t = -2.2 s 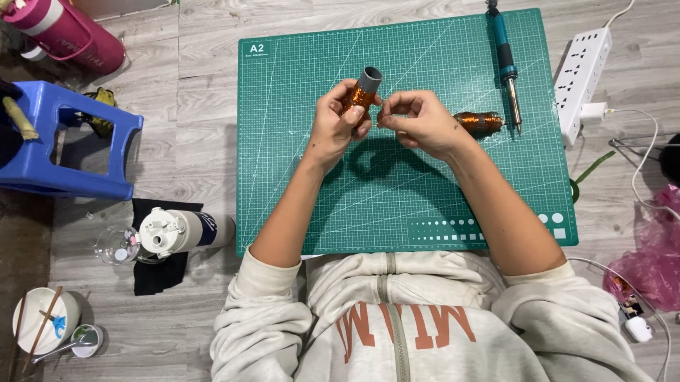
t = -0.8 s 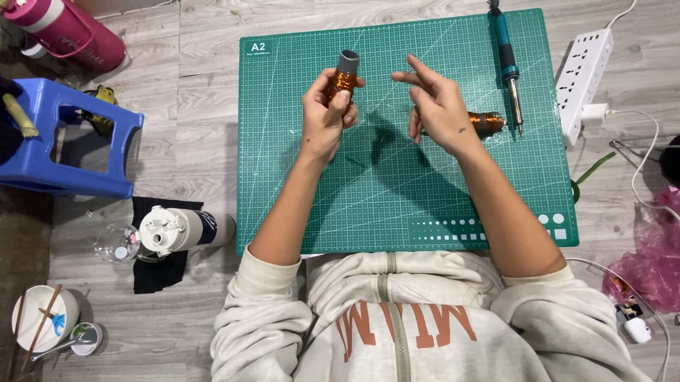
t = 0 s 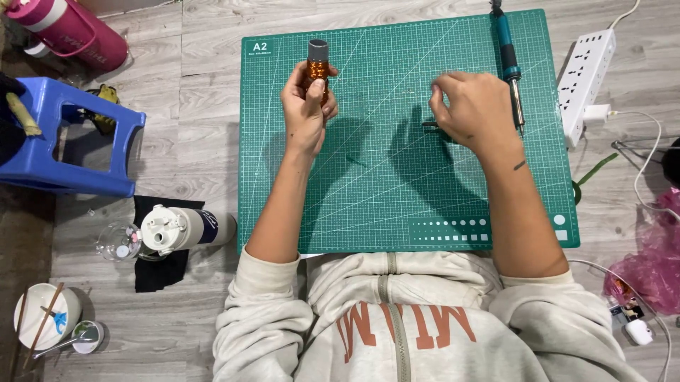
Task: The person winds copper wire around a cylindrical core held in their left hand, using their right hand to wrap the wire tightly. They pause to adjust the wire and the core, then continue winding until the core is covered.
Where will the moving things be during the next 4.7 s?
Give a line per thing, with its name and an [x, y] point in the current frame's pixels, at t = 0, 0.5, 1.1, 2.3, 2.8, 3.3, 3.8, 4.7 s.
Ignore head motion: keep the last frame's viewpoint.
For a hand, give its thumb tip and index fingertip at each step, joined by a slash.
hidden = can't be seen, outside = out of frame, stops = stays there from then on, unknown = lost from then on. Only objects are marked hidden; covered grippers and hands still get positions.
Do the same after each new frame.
gray tube wound with copper wire: [317, 70] [313, 70] [314, 72] [296, 68] [297, 69] [271, 66] [275, 66] [312, 73]
left hand: [325, 78]/[324, 61] [322, 78]/[322, 61] [321, 79]/[323, 61] [296, 73]/[300, 52] [295, 69]/[301, 60] [274, 66]/[277, 57] [281, 66]/[281, 55] [320, 82]/[318, 58]
right hand: [440, 88]/[441, 86] [451, 59]/[513, 12] [429, 73]/[473, 17] [499, 60]/[495, 28] [501, 40]/[504, 47] [536, 25]/[527, 28] [515, 68]/[488, 67] [385, 106]/[379, 92]

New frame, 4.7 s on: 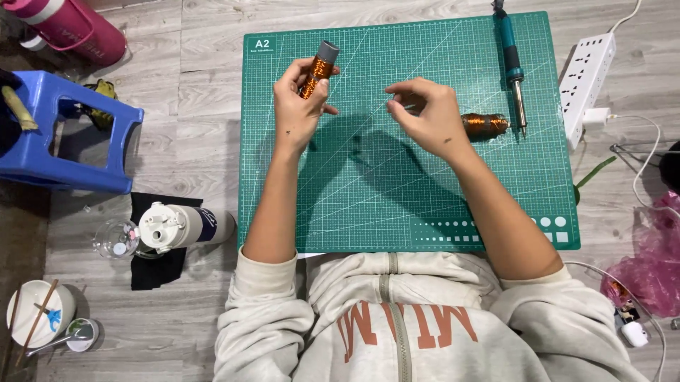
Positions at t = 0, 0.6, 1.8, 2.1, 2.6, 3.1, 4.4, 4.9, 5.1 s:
gray tube wound with copper wire: [318, 71] [315, 69] [340, 77] [342, 76] [350, 81] [358, 90] [328, 76] stops
left hand: [326, 80]/[324, 56] [326, 75]/[323, 58] [341, 79]/[347, 63] [343, 82]/[351, 62] [353, 91]/[359, 68] [361, 101]/[370, 81] [328, 81]/[333, 58] stops
right hand: [390, 106]/[385, 92] [405, 83]/[408, 88] [395, 102]/[396, 90] [390, 107]/[397, 90] [402, 108]/[397, 99] [399, 115]/[394, 104] [400, 102]/[401, 121] [420, 99]/[400, 84] [406, 89]/[402, 82]

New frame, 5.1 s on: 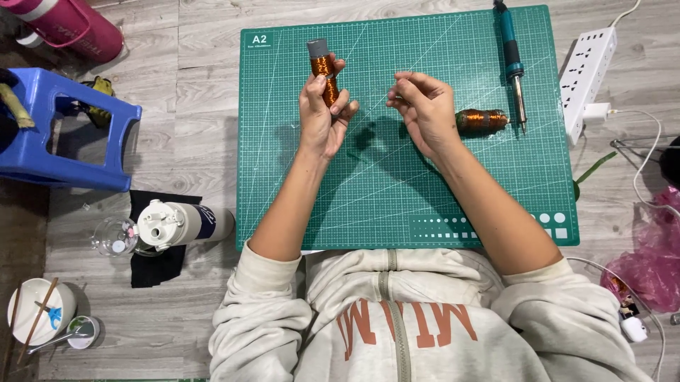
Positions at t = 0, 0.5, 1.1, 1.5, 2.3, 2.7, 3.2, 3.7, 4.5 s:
gray tube wound with copper wire: [324, 72] [327, 73] [333, 72] [303, 64] [144, 46] [294, 99] [368, 112] [359, 122] [366, 127]
left hand: [324, 77]/[329, 56] [327, 79]/[332, 57] [331, 76]/[337, 60] [305, 71]/[309, 58] [150, 52]/[148, 42] [305, 111]/[301, 82] [371, 125]/[371, 99] [364, 135]/[354, 116] [369, 139]/[373, 115]
right hand: [400, 84]/[397, 77] [420, 77]/[417, 87] [424, 76]/[434, 77] [426, 110]/[420, 128] [428, 163]/[424, 179] [406, 163]/[390, 133] [379, 127]/[385, 145] [375, 132]/[378, 139] [396, 123]/[395, 128]

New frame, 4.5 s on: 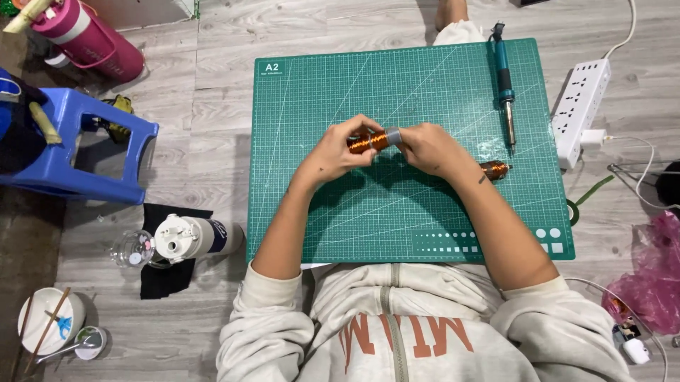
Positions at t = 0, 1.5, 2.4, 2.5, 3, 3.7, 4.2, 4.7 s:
gray tube wound with copper wire: [372, 142] [355, 135] [268, 86] [264, 90] [227, 103] [235, 99] [241, 100] [243, 101]
green copper-wound rotor with shaft: [490, 170] [490, 170] [490, 170] [490, 170] [486, 177] [474, 74] [470, 65] [468, 72]
left hand: [374, 154]/[378, 131] [359, 147]/[363, 126] [272, 90]/[272, 78] [269, 91]/[267, 82] [236, 106]/[228, 98] [246, 104]/[238, 97] [250, 105]/[243, 98] [252, 106]/[246, 99]
right hand: [400, 138]/[400, 143] [389, 123]/[379, 107] [407, 160]/[400, 145] [438, 140]/[431, 126] [489, 197]/[484, 165] [477, 81]/[467, 62] [467, 89]/[468, 38] [536, 102]/[555, 79]

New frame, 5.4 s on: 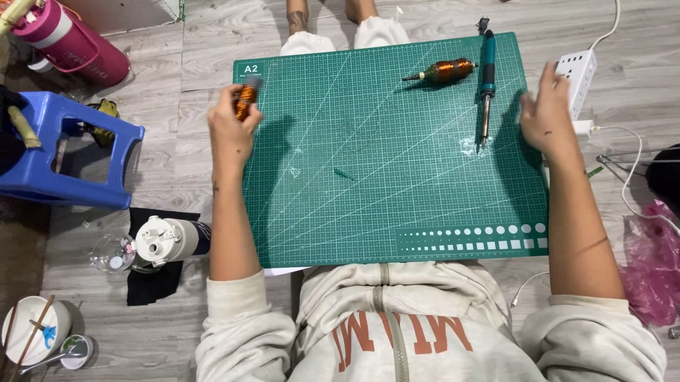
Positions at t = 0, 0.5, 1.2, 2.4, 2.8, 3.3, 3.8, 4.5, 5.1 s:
gray tube wound with copper wire: [245, 100] [344, 115] [361, 158] [346, 136] [355, 148] [358, 159] [347, 138] [346, 137] [354, 141]
left hand: [253, 106]/[241, 85] [341, 135]/[348, 100] [363, 171]/[356, 147] [348, 148]/[341, 126] [357, 162]/[359, 136] [357, 172]/[365, 151] [346, 152]/[350, 128] [345, 150]/[349, 127] [354, 153]/[356, 130]
right hand: [526, 98]/[551, 64] [367, 129]/[357, 66] [377, 124]/[369, 133] [383, 159]/[380, 170] [386, 145]/[370, 147] [386, 131]/[381, 143] [380, 154]/[374, 160] [379, 153]/[367, 159] [382, 156]/[373, 160]

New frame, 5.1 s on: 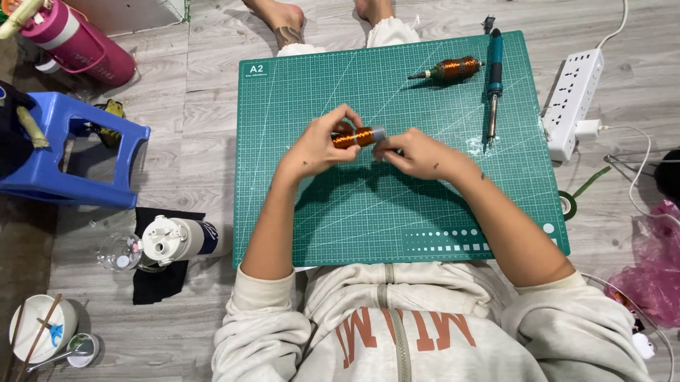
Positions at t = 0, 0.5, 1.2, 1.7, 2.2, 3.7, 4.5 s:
gray tube wound with copper wire: [357, 138] [371, 162] [370, 162] [358, 128] [369, 158] [342, 137] [365, 151]
left hand: [357, 151]/[359, 127] [368, 175]/[379, 153] [367, 176]/[378, 156] [362, 140]/[359, 117] [366, 170]/[375, 152] [343, 150]/[344, 128] [363, 164]/[368, 144]
right hand: [386, 153]/[377, 157] [391, 133]/[382, 143] [391, 138]/[383, 144] [388, 145]/[373, 144] [389, 135]/[382, 146] [376, 156]/[368, 161] [384, 137]/[382, 149]

